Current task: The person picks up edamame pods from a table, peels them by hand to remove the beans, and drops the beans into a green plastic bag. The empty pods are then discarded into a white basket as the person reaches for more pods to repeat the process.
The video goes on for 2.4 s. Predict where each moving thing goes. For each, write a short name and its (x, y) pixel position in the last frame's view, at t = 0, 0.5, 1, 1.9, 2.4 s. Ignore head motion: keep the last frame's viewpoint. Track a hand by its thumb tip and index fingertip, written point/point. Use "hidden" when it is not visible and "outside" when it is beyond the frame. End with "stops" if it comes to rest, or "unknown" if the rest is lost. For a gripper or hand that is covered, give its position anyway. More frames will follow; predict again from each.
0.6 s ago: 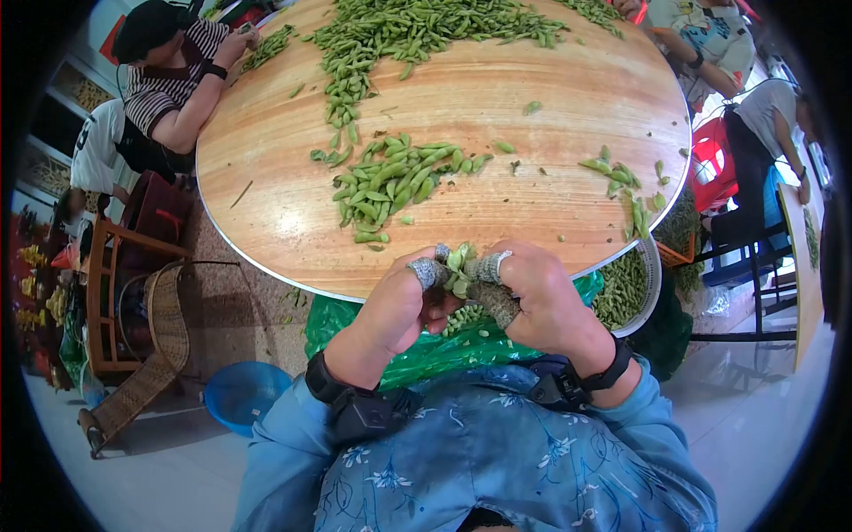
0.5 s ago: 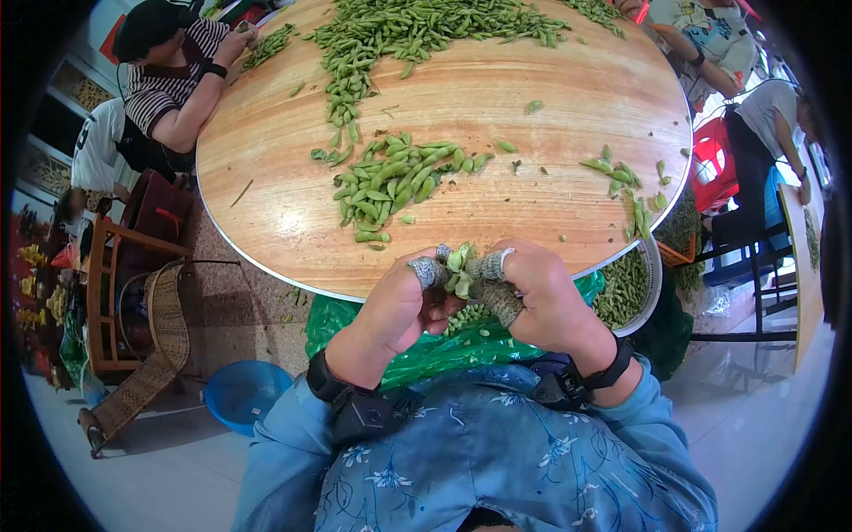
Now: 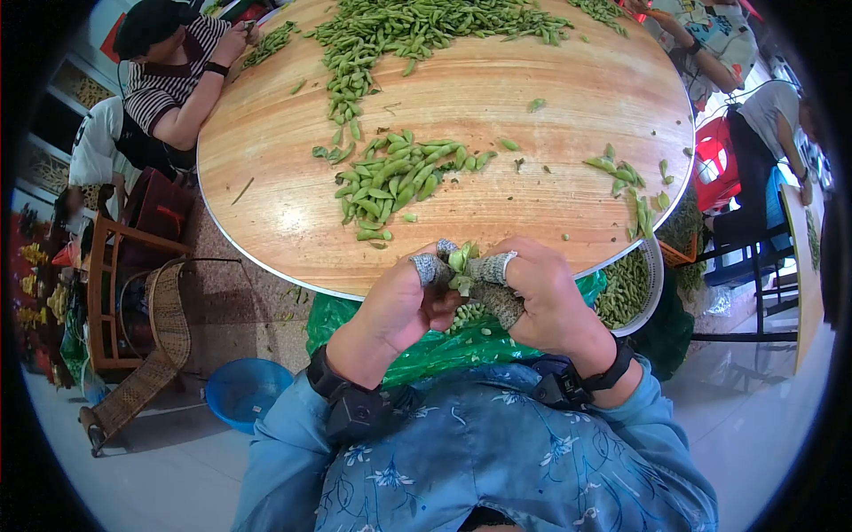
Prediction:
split green edamame pod: (461, 269) (469, 264) (487, 272) (486, 271) (508, 268)
left hand: (445, 257)/(458, 258) (458, 275)/(469, 254) (443, 243)/(459, 256) (452, 252)/(468, 248) (470, 262)/(476, 255)
right hand: (496, 297)/(491, 282) (497, 280)/(493, 270) (509, 271)/(505, 258) (515, 260)/(508, 248) (522, 246)/(513, 238)

